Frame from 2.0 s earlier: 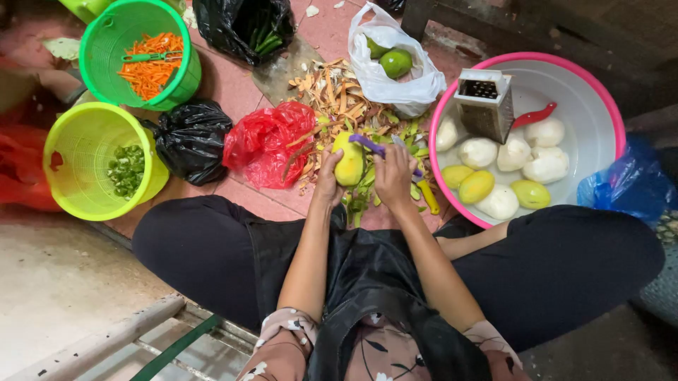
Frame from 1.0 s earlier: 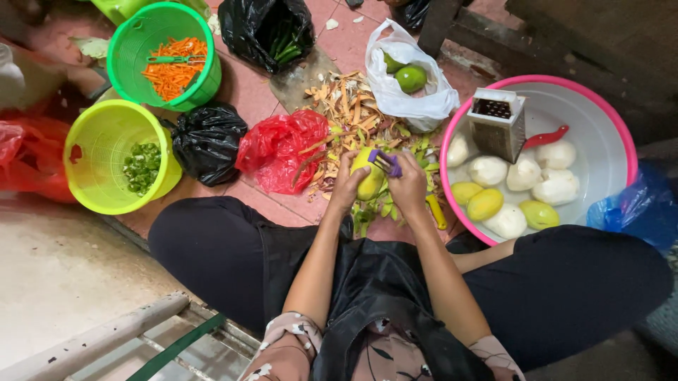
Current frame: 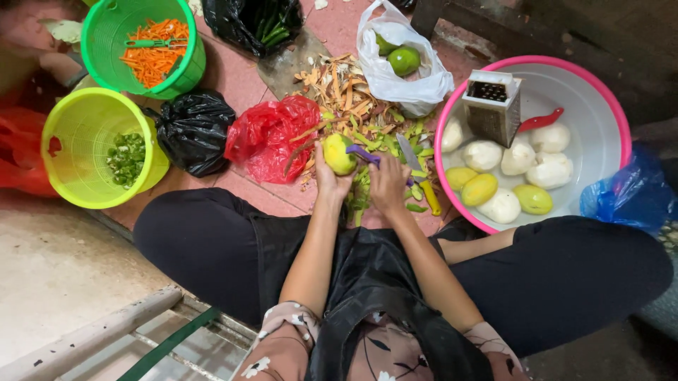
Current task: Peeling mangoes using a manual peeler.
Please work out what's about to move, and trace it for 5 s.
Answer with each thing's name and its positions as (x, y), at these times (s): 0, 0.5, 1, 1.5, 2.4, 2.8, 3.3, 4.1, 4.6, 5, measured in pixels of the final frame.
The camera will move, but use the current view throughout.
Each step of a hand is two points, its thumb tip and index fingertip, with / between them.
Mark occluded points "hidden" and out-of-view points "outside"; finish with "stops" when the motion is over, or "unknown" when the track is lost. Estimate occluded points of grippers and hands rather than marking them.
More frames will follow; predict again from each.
peeled yellow mango: (339, 155) (347, 156) (354, 161) (360, 166) (339, 153) (346, 155) (356, 166) (352, 164) (349, 170) (347, 154)
purple peeler: (375, 161) (371, 159) (387, 152) (395, 151) (380, 158) (381, 156) (385, 150) (379, 150) (399, 151) (402, 137)
left hand: (316, 139)/(334, 139) (336, 141)/(337, 144) (351, 148)/(347, 144) (351, 159)/(351, 152) (321, 136)/(338, 139) (333, 140)/(348, 145) (344, 148)/(356, 152) (342, 145)/(347, 142) (340, 155)/(347, 147) (325, 141)/(358, 141)
right hand: (369, 162)/(372, 152) (362, 161)/(366, 155) (382, 153)/(387, 156) (391, 153)/(395, 158) (377, 160)/(378, 155) (373, 161)/(379, 150) (376, 152)/(383, 151) (369, 152)/(375, 146) (394, 154)/(399, 149) (402, 149)/(400, 159)

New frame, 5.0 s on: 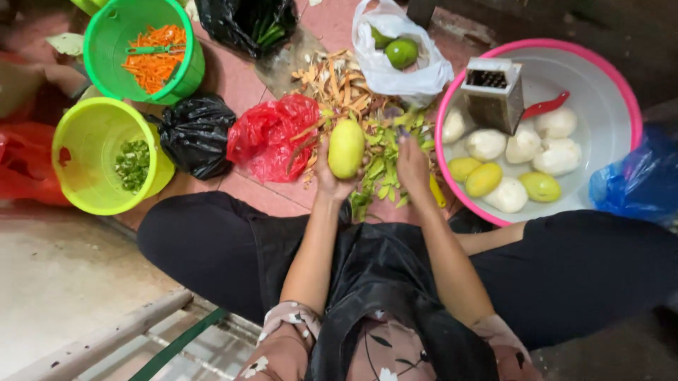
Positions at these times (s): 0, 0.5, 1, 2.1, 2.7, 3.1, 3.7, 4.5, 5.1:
peeled yellow mango: (345, 148) (394, 138) (481, 171) (452, 154) stops
round green-skinned mango: (402, 53) (402, 53) (402, 53) (394, 41) (354, 116) (351, 134) (354, 148) (341, 143) (337, 148)
purple peeler: (400, 127) (391, 154) (385, 172) (381, 165) (386, 129) (377, 143) (379, 143) (381, 146) (362, 161)
left hand: (322, 137)/(356, 134) (372, 121)/(408, 130) (482, 182)/(486, 163) (406, 37)/(393, 46) (335, 101)/(354, 115) (335, 114)/(352, 125) (343, 125)/(353, 137) (326, 126)/(340, 130) (319, 137)/(330, 139)
right hand: (401, 139)/(400, 149) (396, 180)/(397, 178) (384, 202)/(393, 181) (383, 170)/(381, 179) (381, 133)/(388, 126) (369, 146)/(374, 137) (372, 147)/(376, 136) (376, 148)/(383, 143) (350, 161)/(353, 150)

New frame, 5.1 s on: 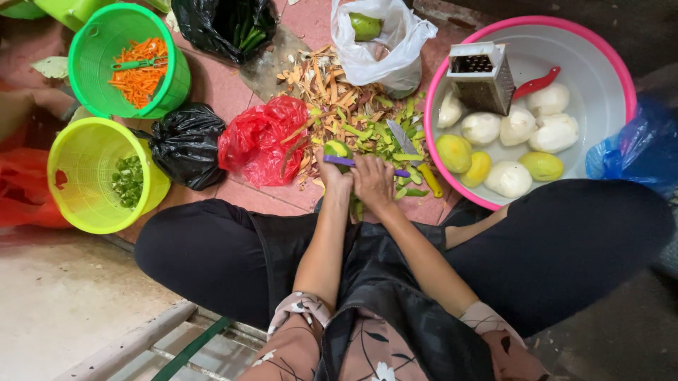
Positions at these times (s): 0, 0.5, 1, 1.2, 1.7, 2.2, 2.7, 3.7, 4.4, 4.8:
purple peeler: (363, 166) (370, 150) (369, 160) (368, 164) (384, 148) (372, 154) (378, 148) (369, 154) (365, 156) (374, 149)
left hand: (319, 145)/(330, 146) (322, 141)/(332, 147) (317, 135)/(332, 141) (320, 137)/(334, 143) (320, 138)/(332, 143) (326, 138)/(340, 145) (334, 139)/(342, 145) (323, 137)/(330, 144) (319, 135)/(326, 143) (329, 137)/(334, 145)
right hand: (351, 167)/(354, 156) (364, 152)/(370, 147) (360, 162)/(363, 152) (358, 166)/(360, 156) (379, 148)/(382, 145) (359, 155)/(360, 146) (371, 151)/(373, 142) (356, 156)/(358, 146) (351, 157)/(354, 146) (364, 150)/(367, 140)

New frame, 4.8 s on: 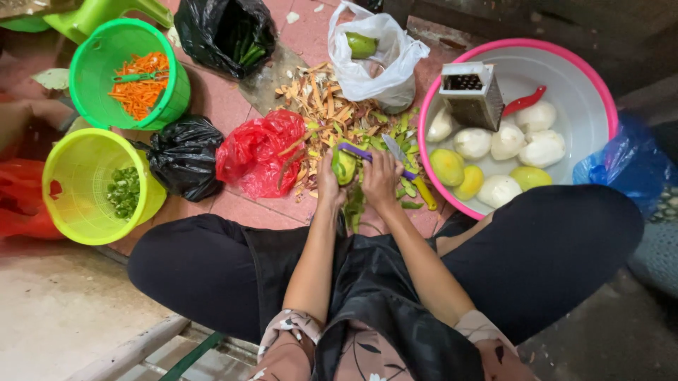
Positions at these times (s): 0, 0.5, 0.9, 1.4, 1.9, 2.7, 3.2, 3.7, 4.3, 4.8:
round green-skinned mango: (343, 164) (342, 171) (345, 166) (344, 171) (343, 161) (333, 152) (334, 151) (342, 158) (345, 161) (346, 170)
purple peeler: (373, 159) (368, 163) (383, 155) (377, 153) (379, 160) (386, 149) (380, 154) (368, 167) (373, 156) (377, 152)
left hand: (329, 147)/(334, 155) (327, 149)/(333, 158) (334, 154)/(335, 161) (336, 161)/(340, 160) (329, 150)/(330, 148) (313, 140)/(332, 137) (311, 140)/(328, 139) (321, 144)/(339, 147) (329, 149)/(340, 153) (334, 159)/(341, 156)
right hand: (363, 160)/(366, 150) (355, 163)/(359, 153) (375, 153)/(376, 147) (369, 154)/(370, 148) (371, 160)/(374, 153) (371, 154)/(383, 150) (363, 159)/(383, 148) (355, 168)/(358, 159) (369, 156)/(371, 151) (370, 151)/(371, 147)

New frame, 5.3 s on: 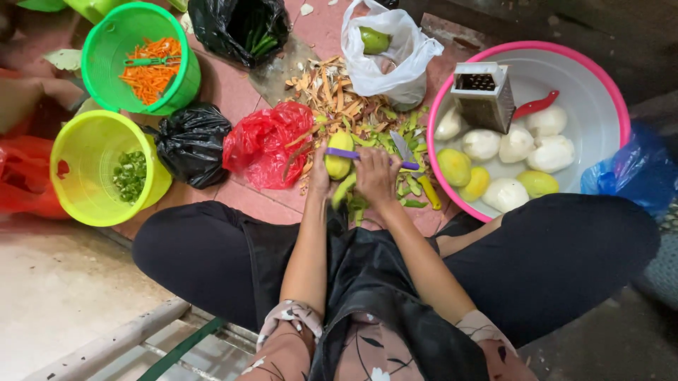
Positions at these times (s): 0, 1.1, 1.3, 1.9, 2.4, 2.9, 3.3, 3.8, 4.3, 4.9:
purple peeler: (368, 158) (368, 163) (368, 157) (379, 146) (390, 152) (370, 154) (389, 154) (390, 144) (380, 149) (381, 147)
left hand: (321, 139)/(339, 139) (318, 138)/(332, 143) (325, 137)/(338, 142) (331, 140)/(349, 147) (316, 142)/(337, 141) (324, 142)/(341, 147) (325, 151)/(332, 145) (299, 148)/(341, 142) (369, 149)/(339, 137) (317, 135)/(334, 136)
right hand: (352, 159)/(356, 149) (354, 164)/(357, 155) (358, 158)/(360, 149) (375, 147)/(375, 143) (388, 155)/(391, 152) (358, 155)/(363, 145) (384, 156)/(388, 154) (388, 149)/(391, 147) (367, 149)/(369, 152) (380, 149)/(380, 147)

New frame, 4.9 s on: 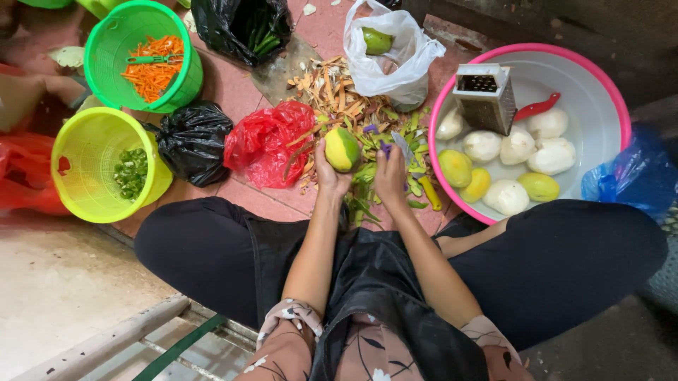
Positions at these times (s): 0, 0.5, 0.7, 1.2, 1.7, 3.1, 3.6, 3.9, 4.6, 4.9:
round green-skinned mango: (341, 149) (341, 154) (348, 159) (355, 163) (339, 159) (337, 152) (341, 147) (335, 152) (345, 158) (345, 160)
purple peeler: (383, 147) (374, 160) (372, 154) (384, 150) (390, 153) (383, 143) (382, 148) (364, 168) (370, 153) (377, 152)
left hand: (319, 134)/(336, 135) (323, 142)/(326, 148) (333, 142)/(332, 146) (345, 145)/(347, 148) (325, 150)/(332, 139) (310, 139)/(341, 137) (324, 138)/(336, 134) (313, 138)/(329, 141) (327, 137)/(345, 143) (328, 138)/(348, 149)
right hand: (382, 149)/(382, 146) (363, 161)/(366, 152) (364, 154)/(366, 147) (379, 150)/(379, 146) (388, 159)/(391, 153) (379, 144)/(380, 141) (377, 150)/(381, 144) (350, 170)/(354, 160) (362, 155)/(365, 148) (369, 150)/(369, 145)

